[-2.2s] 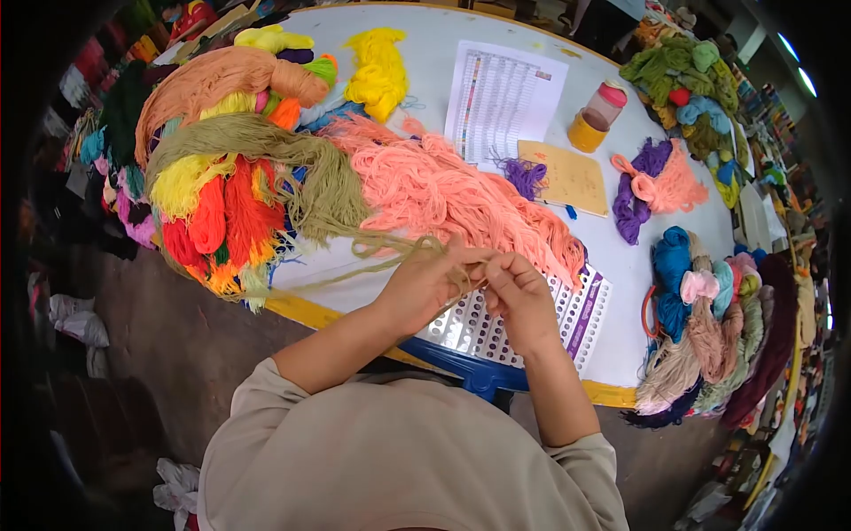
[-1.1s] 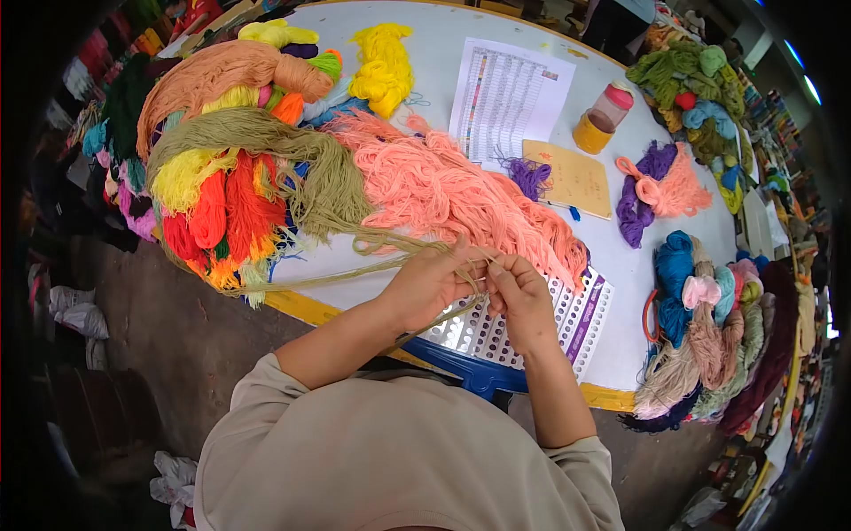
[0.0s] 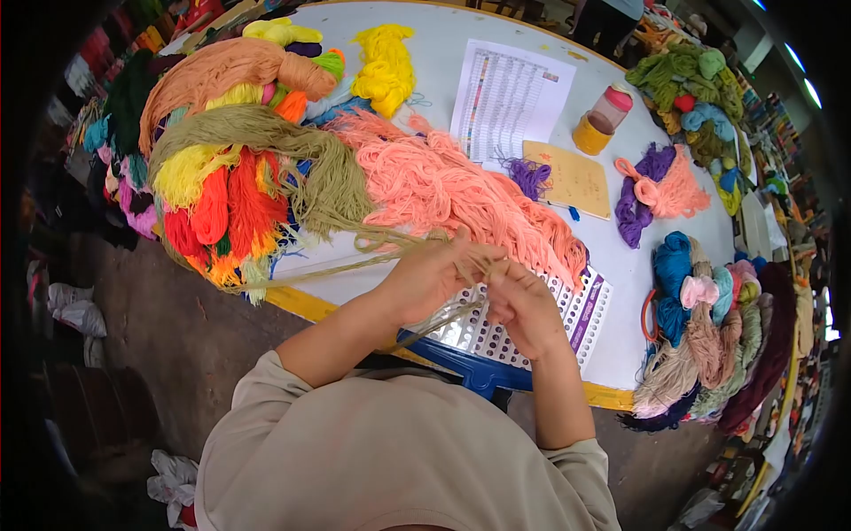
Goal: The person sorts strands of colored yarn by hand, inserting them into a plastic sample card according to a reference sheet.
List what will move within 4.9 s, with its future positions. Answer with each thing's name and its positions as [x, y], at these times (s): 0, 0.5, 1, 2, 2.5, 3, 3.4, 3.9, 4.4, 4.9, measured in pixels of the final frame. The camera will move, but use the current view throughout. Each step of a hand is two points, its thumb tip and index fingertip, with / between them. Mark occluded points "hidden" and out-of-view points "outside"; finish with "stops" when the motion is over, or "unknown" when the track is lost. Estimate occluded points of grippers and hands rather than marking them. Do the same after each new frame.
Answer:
loose olive green yarn strands: [425, 252] [399, 252] [383, 236] [413, 243] [406, 251] [430, 243] [404, 240] [381, 237] [389, 243] [453, 247]
left hand: [463, 231]/[497, 255] [154, 187]/[157, 185] [295, 181]/[305, 171] [485, 264]/[484, 270] [481, 254]/[490, 256] [381, 198]/[380, 207] [369, 240]/[361, 157] [438, 308]/[441, 189] [430, 284]/[439, 211] [439, 223]/[446, 233]
right hand: [501, 276]/[496, 278] [733, 335]/[728, 339] [643, 285]/[643, 273] [503, 256]/[505, 261] [503, 260]/[507, 258] [494, 271]/[505, 259] [477, 253]/[480, 246] [407, 261]/[411, 256] [467, 249]/[459, 247] [709, 327]/[709, 320]

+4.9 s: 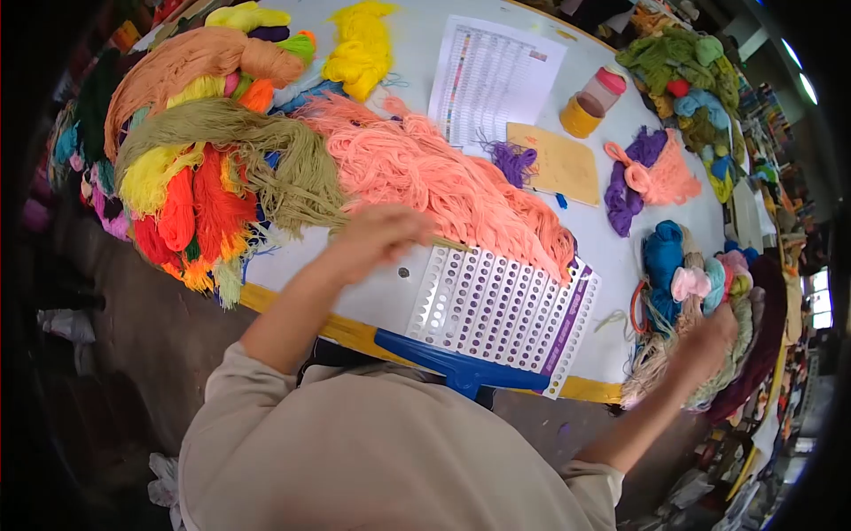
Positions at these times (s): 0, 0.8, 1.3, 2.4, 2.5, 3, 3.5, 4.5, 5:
large olive green yarn skein: [250, 131] [250, 131] [250, 131] [250, 131] [250, 131] [203, 118] [181, 308] [238, 245] [470, 251]
loose olive green yarn strands: [432, 239] [397, 234] [388, 233] [380, 229] [380, 229] [380, 229] [380, 229] [388, 171] [379, 178]
left hand: [414, 219]/[423, 230] [480, 251]/[479, 257] [481, 249]/[480, 256] [173, 200]/[183, 195] [186, 190]/[195, 186] [168, 193]/[185, 187] [62, 334]/[73, 293] [206, 378]/[308, 304] [607, 270]/[609, 260]
right hand: [703, 328]/[703, 321] [503, 256]/[510, 253] [500, 258]/[505, 256] [328, 193]/[331, 173] [261, 165]/[263, 129] [216, 161]/[218, 136] [250, 338]/[217, 307] [398, 169]/[396, 153] [587, 279]/[583, 277]

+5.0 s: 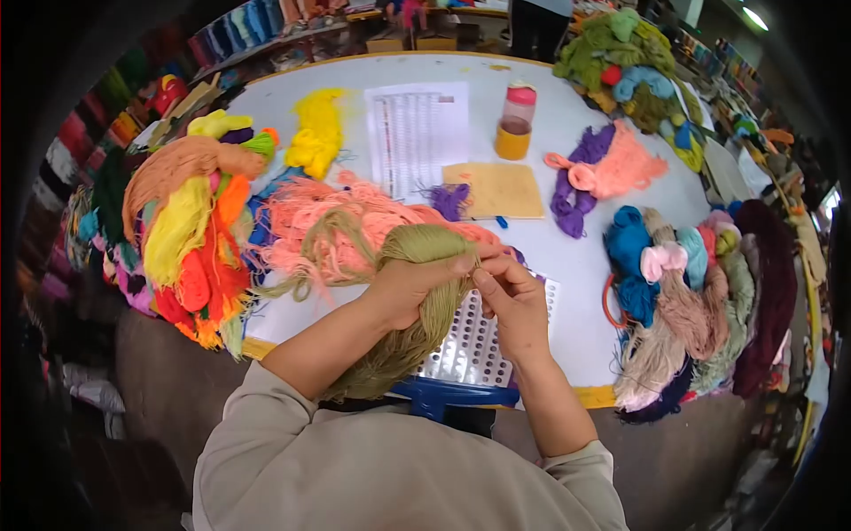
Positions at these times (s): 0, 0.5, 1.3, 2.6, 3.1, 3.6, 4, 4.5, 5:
large olive green yarn skein: [419, 285] [422, 290] [423, 294] [360, 293] [379, 300] [366, 295] [391, 307] [262, 273] [398, 294]
loose olive green yarn strands: [332, 239] [332, 239] [332, 239] [332, 239] [332, 239] [332, 239] [332, 239] [362, 259] [329, 243]
left hand: [470, 257]/[492, 251] [470, 262]/[486, 260] [461, 266]/[481, 262] [422, 275]/[421, 284] [445, 284]/[442, 297] [424, 273]/[430, 285] [441, 295]/[440, 291] [262, 204]/[270, 212] [427, 245]/[466, 258]
right hand: [476, 274]/[473, 274] [491, 278]/[485, 275] [487, 276]/[481, 280] [478, 285]/[479, 285] [455, 285]/[460, 282] [455, 286]/[462, 285] [448, 291]/[451, 283] [447, 300]/[457, 292] [451, 278]/[446, 275]

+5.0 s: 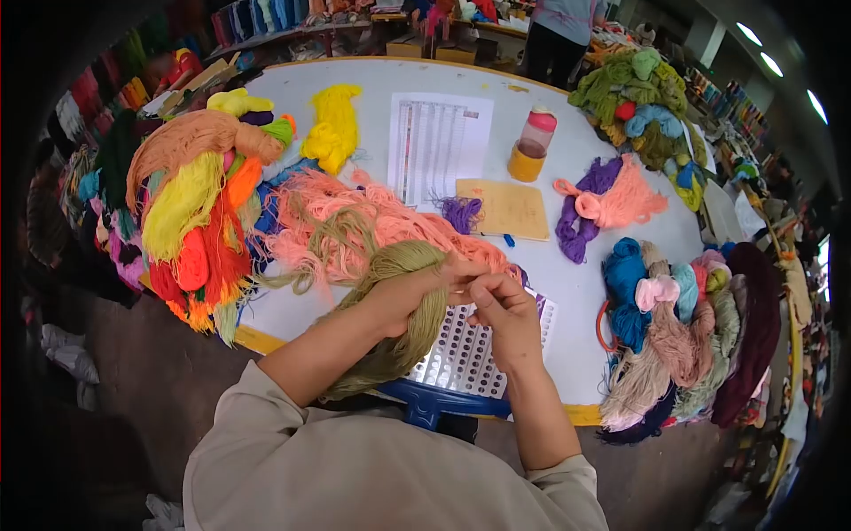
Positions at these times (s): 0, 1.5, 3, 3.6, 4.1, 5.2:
large olive green yarn skein: [403, 299] [410, 306] [404, 302] [371, 307] [352, 318] [352, 308]
left hand: [454, 255]/[485, 270] [425, 255]/[432, 258] [428, 264]/[429, 276] [435, 271]/[442, 288] [439, 279]/[451, 291] [430, 280]/[449, 283]
right hand: [471, 289]/[466, 285] [502, 390]/[490, 391] [461, 431]/[471, 425] [451, 423]/[454, 410] [480, 376]/[483, 358] [449, 292]/[445, 290]

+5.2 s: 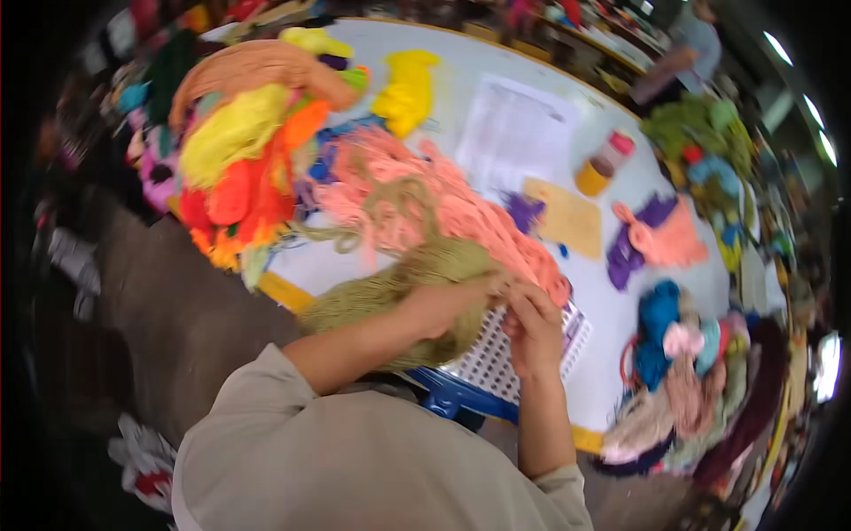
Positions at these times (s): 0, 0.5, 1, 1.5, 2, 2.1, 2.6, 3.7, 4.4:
large olive green yarn skein: [412, 285] [429, 284] [425, 286] [333, 273] [385, 226] [394, 257] [417, 273] [423, 278] [363, 223]
left hand: [505, 278]/[517, 284] [502, 268]/[522, 279] [501, 274]/[517, 278] [301, 156]/[303, 153] [470, 219]/[475, 224] [507, 279]/[493, 292] [518, 298]/[502, 317] [508, 309]/[504, 302] [400, 230]/[397, 235]
right hand: [515, 292]/[510, 290] [527, 290]/[521, 287] [524, 294]/[520, 293] [648, 398]/[653, 387] [607, 331]/[602, 321] [536, 306]/[534, 306] [525, 303]/[528, 303] [510, 312]/[520, 305] [613, 236]/[617, 231]

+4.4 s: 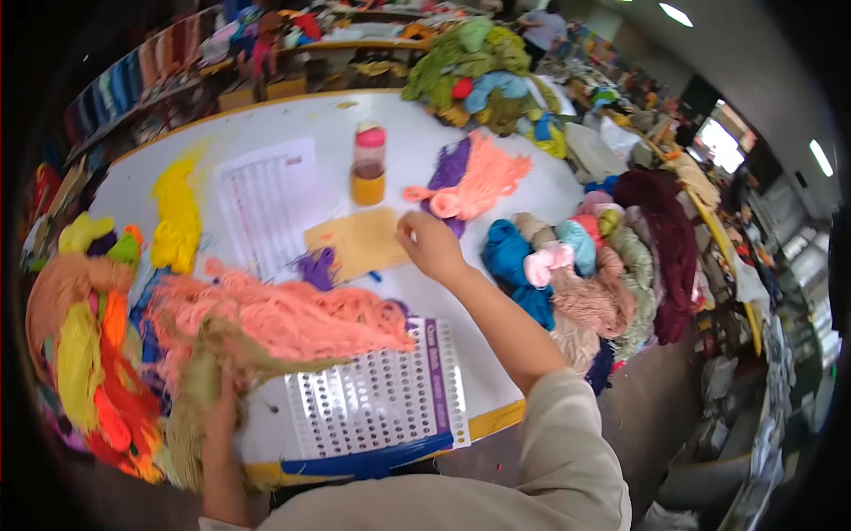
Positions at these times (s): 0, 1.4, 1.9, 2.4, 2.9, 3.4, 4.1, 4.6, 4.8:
large olive green yarn skein: [199, 385] [201, 403] [199, 402] [205, 399] [195, 410] [164, 426] [279, 405] [272, 402] [273, 401]
small salmon pink yarn skein: [479, 182] [508, 80] [444, 185] stops
left hand: [228, 369]/[231, 373] [238, 369]/[236, 365] [243, 369]/[239, 364] [246, 368]/[232, 348] [242, 369]/[229, 352] [144, 377]/[155, 376] [326, 365]/[336, 340] [281, 339]/[329, 335] [289, 343]/[331, 336]
right hand: [401, 237]/[404, 228] [541, 41]/[546, 37] [452, 244]/[454, 226] [461, 331]/[470, 310] [460, 327]/[468, 309] [461, 313]/[462, 304] [335, 369]/[331, 372] [336, 352]/[331, 354] [327, 359]/[325, 356]

